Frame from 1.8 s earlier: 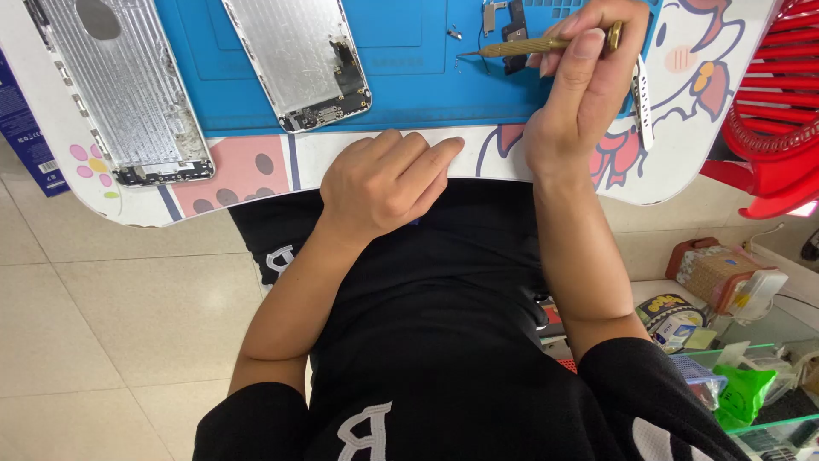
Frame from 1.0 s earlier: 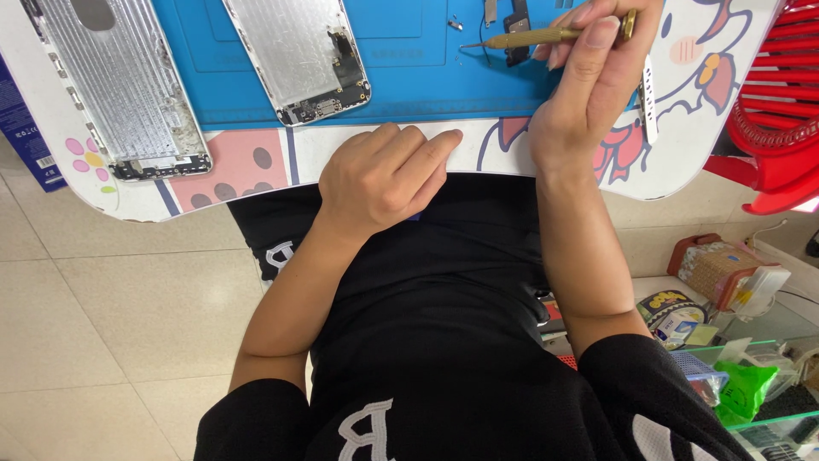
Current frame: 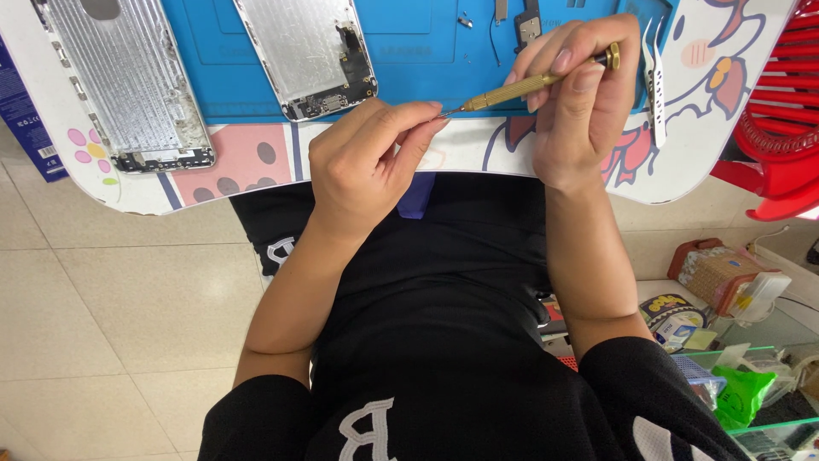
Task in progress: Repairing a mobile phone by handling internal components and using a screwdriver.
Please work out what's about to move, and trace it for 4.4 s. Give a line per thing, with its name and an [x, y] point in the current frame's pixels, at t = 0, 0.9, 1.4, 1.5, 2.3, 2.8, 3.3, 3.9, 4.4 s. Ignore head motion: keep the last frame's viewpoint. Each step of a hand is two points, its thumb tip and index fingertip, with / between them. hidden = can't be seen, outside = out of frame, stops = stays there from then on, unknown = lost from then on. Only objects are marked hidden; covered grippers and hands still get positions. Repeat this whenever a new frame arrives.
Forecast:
gold precision screwdriver: [529, 85] [527, 85] [525, 86] [524, 87] [530, 80] [527, 79] [527, 79] [532, 75] [580, 86]
left hand: [443, 115]/[431, 105] [445, 119]/[432, 108] [448, 118]/[430, 112] [447, 119]/[432, 114] [450, 128]/[428, 93] [444, 114]/[432, 109] [444, 114]/[431, 112] [446, 125]/[425, 99] [312, 127]/[288, 114]
right hand: [586, 73]/[567, 60] [575, 74]/[557, 61] [575, 74]/[555, 61] [574, 76]/[557, 63] [585, 59]/[561, 53] [585, 60]/[560, 54] [582, 59]/[559, 53] [590, 53]/[564, 58] [671, 80]/[606, 63]

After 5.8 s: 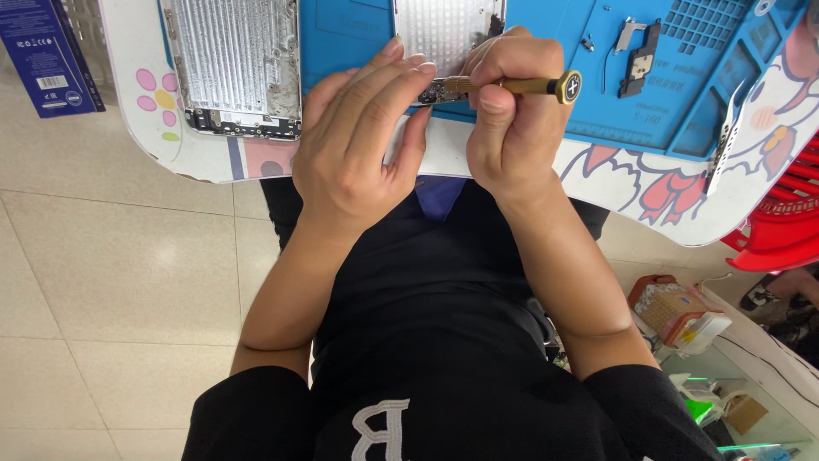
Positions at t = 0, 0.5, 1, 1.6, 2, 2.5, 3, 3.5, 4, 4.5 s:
gold precision screwdriver: [512, 86] [504, 87] [493, 89] [472, 93] [449, 95] [444, 98] [452, 95] [623, 63] [680, 90] [671, 89]
left hand: [424, 100]/[426, 69] [423, 99]/[425, 69] [424, 99]/[427, 69] [424, 103]/[425, 68] [419, 107]/[396, 53] [417, 109]/[382, 51] [421, 106]/[393, 44] [423, 109]/[403, 48] [433, 110]/[426, 71] [533, 93]/[545, 60]
right hand: [484, 96]/[482, 73] [477, 96]/[482, 73] [465, 99]/[471, 72] [449, 108]/[474, 52] [458, 106]/[470, 99] [455, 111]/[452, 83] [430, 105]/[461, 100] [604, 50]/[599, 43] [690, 77]/[671, 72] [675, 72]/[646, 74]

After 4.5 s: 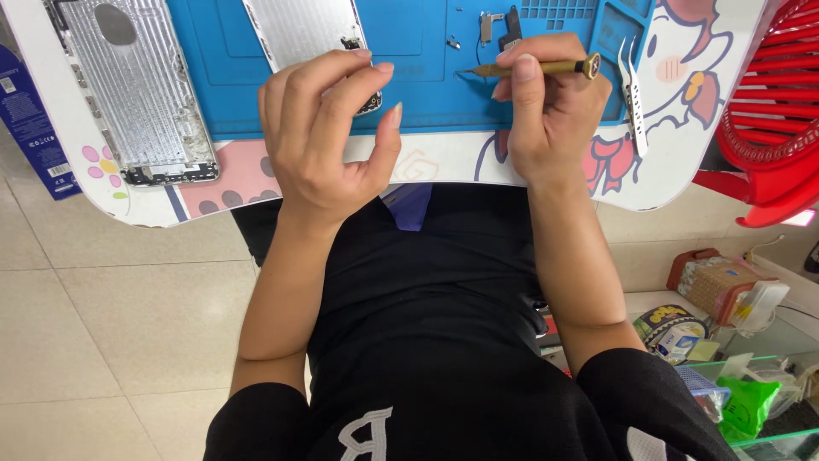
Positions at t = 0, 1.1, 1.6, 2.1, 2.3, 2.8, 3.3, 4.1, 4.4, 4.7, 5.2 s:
gold precision screwdriver: [531, 69] [499, 122] [498, 124] [493, 125] [492, 124] [505, 104] [402, 87] [339, 86] [336, 89] [335, 93] [296, 114]
left hand: [393, 101]/[379, 72] [415, 121]/[404, 112] [415, 122]/[405, 122] [412, 121]/[401, 126] [416, 123]/[400, 114] [402, 146]/[380, 109] [323, 134]/[258, 80] [323, 132]/[250, 79] [323, 132]/[249, 78] [319, 131]/[248, 78] [316, 135]/[249, 79]
right hand: [525, 54]/[509, 61] [489, 128]/[479, 107] [484, 127]/[478, 110] [477, 129]/[472, 112] [479, 128]/[473, 111] [504, 106]/[496, 91] [379, 96]/[384, 85] [312, 88]/[324, 86] [306, 93]/[317, 87] [303, 100]/[312, 93] [272, 125]/[270, 118]

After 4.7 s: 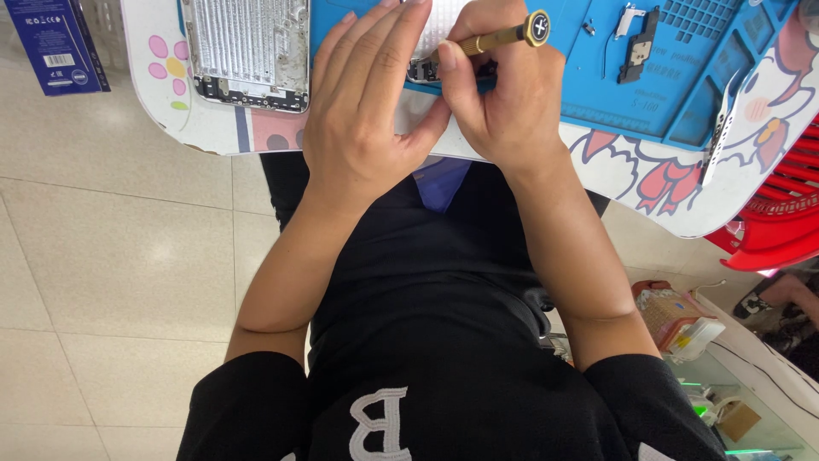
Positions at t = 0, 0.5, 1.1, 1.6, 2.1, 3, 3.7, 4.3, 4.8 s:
gold precision screwdriver: [484, 42] [468, 54] [440, 47] [446, 70] [467, 72] [516, 60] [703, 60] [718, 56] [727, 56]
left hand: [443, 83]/outside [439, 87]/outside [445, 88]/[414, 3] [448, 92]/[408, 13] [451, 92]/[419, 6] [457, 91]/[433, 45] [464, 92]/[446, 75] [464, 92]/[448, 64] [585, 33]/[602, 4]
right hand: [440, 43]/[460, 36] [425, 61]/[445, 50] [424, 66]/[434, 15] [472, 82]/[473, 62] [445, 86]/[500, 53] [510, 69]/[520, 62] [700, 52]/[717, 45] [714, 53]/[725, 39] [724, 57]/[724, 41]

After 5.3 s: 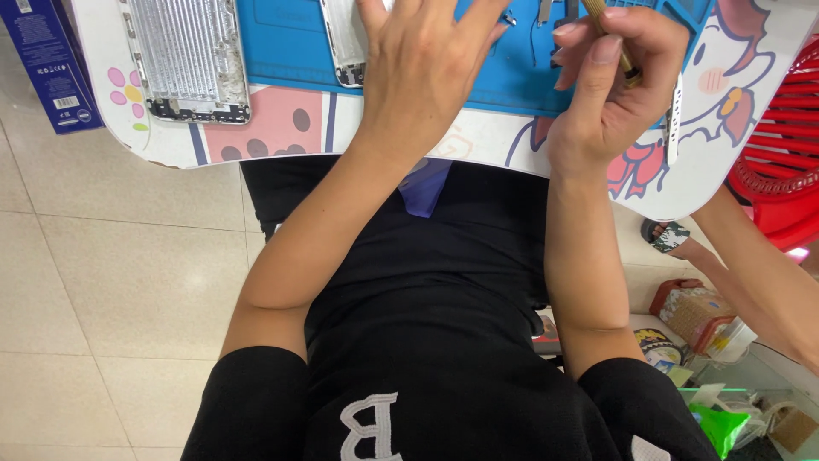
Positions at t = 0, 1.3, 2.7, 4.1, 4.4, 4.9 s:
gold precision screwdriver: [604, 28] [602, 34] [637, 80] stops
tiny metal phone bracket: [508, 18] [505, 33] [535, 213] [407, 192] [391, 175] [365, 83]
left hand: [494, 23]/outside [496, 28]/[492, 21] [522, 209]/[523, 206] [411, 195]/[403, 186] [391, 175]/[378, 165] [367, 127]/[362, 109]
right hand: [609, 41]/[615, 23] [606, 40]/[611, 21] [536, 221]/[562, 205] [412, 192]/[415, 178] [391, 170]/[401, 161] [378, 88]/[374, 78]

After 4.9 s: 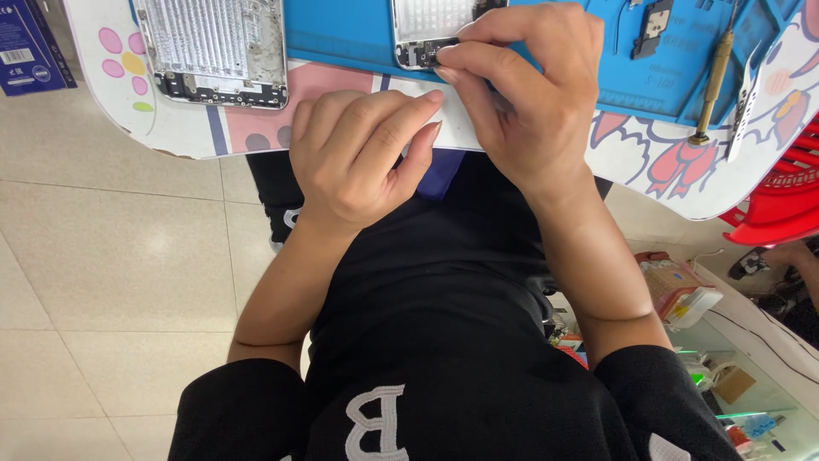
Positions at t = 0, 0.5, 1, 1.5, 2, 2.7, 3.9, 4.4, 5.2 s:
tiny metal phone bracket: [436, 61] [427, 54] [433, 58] [435, 55] [439, 57] [440, 56] [441, 45] stops
left hand: [430, 114]/[435, 94] [430, 112]/[438, 97] [417, 108]/[431, 65] [415, 102]/[433, 60] [422, 114]/[423, 71] [428, 110]/[430, 65] [435, 97]/[433, 39] [429, 66]/[432, 53] [433, 71]/[409, 52]
right hand: [447, 68]/[452, 57] [445, 65]/[442, 47] [459, 74]/[453, 55] [460, 71]/[455, 55] [460, 75]/[458, 57] [479, 79]/[466, 59] [470, 67]/[460, 46] [490, 62]/[465, 43] [468, 57]/[471, 37]

